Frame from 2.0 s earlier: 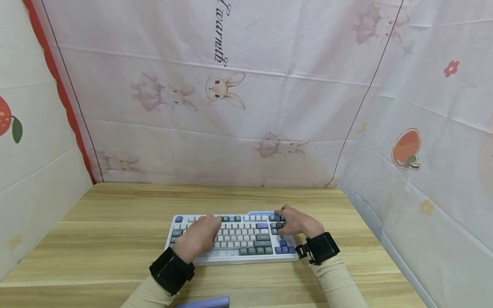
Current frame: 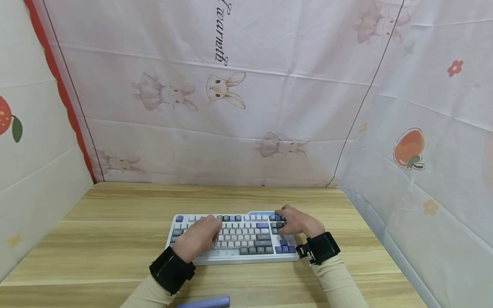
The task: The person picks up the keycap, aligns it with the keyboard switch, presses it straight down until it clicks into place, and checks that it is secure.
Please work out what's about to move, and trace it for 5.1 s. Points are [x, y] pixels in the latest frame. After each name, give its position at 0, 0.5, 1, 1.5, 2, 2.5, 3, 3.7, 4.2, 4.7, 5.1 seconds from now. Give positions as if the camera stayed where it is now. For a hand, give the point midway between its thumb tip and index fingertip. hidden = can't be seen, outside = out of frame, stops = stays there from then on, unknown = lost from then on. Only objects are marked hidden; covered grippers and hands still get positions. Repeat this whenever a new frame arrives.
left hand: [210, 239] [210, 239] [210, 238] [210, 237] [210, 236] [213, 233] [210, 236] [207, 235] [205, 238] [205, 247] [209, 253]

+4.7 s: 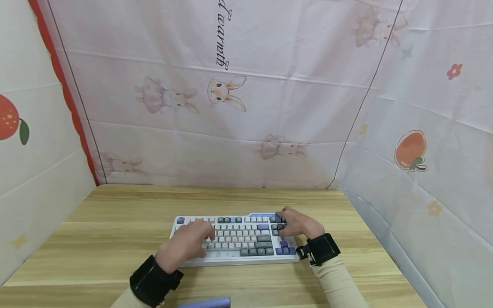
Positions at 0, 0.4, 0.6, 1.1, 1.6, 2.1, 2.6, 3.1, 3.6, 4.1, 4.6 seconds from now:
left hand: [206, 247] [210, 253] [212, 256] [216, 263] [216, 269] [216, 277] [216, 285] [225, 292] [217, 302] [212, 305] [210, 305]

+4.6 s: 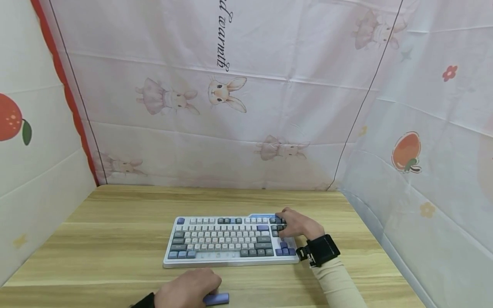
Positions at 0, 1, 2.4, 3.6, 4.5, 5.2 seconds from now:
purple spacebar keycap: [213, 299] [213, 292] [218, 278] [221, 266] [222, 258] [224, 254]
left hand: [210, 305] [206, 293] [212, 279] [217, 268] [216, 259] [219, 256]

